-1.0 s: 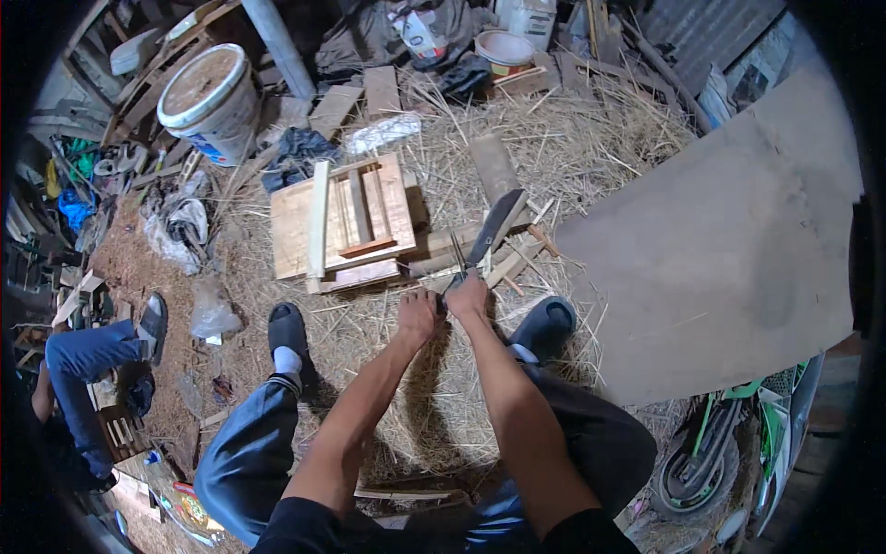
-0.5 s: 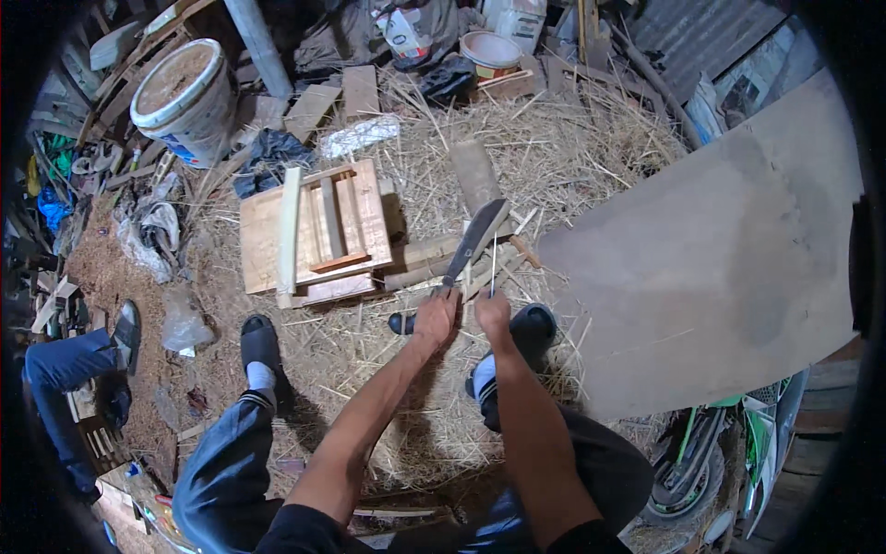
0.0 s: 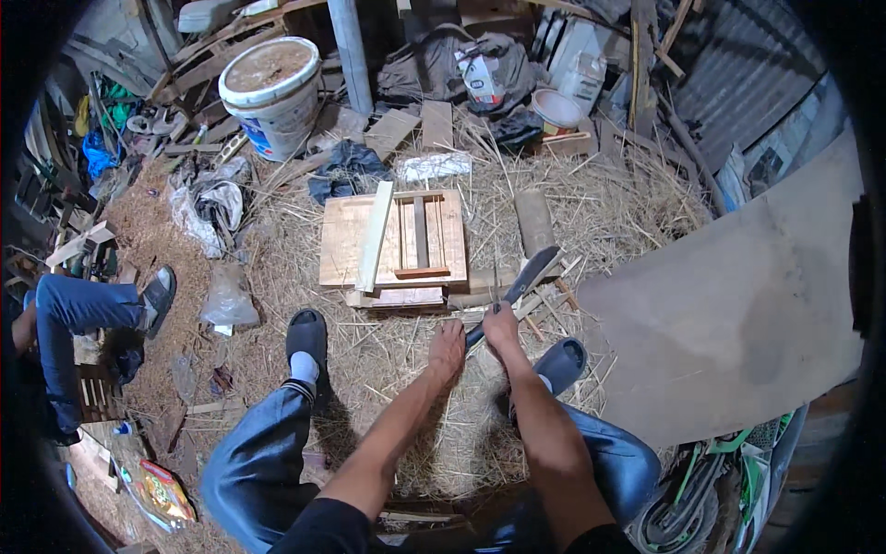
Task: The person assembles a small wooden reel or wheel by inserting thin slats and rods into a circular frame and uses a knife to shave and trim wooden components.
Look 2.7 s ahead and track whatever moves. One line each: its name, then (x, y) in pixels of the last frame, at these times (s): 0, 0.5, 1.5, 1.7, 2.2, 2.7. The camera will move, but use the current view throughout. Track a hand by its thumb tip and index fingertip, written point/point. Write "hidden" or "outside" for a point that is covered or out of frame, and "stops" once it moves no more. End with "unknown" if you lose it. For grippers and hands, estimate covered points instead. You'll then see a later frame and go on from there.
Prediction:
machete with black handle: (516, 288) (503, 316) (277, 250) (320, 170) (478, 238) (499, 193)
small knife with dark handle: (496, 294) (552, 255) (453, 255) (419, 229) (448, 264) (448, 264)
left hand: (461, 343)/(461, 333) (462, 330)/(443, 322) (169, 184)/(190, 215) (197, 175)/(223, 189) (385, 320)/(381, 303) (376, 283)/(354, 268)
right hand: (490, 307)/(495, 307) (536, 287)/(539, 288) (467, 253)/(470, 249) (450, 208)/(436, 223) (456, 247)/(464, 270) (497, 258)/(513, 265)

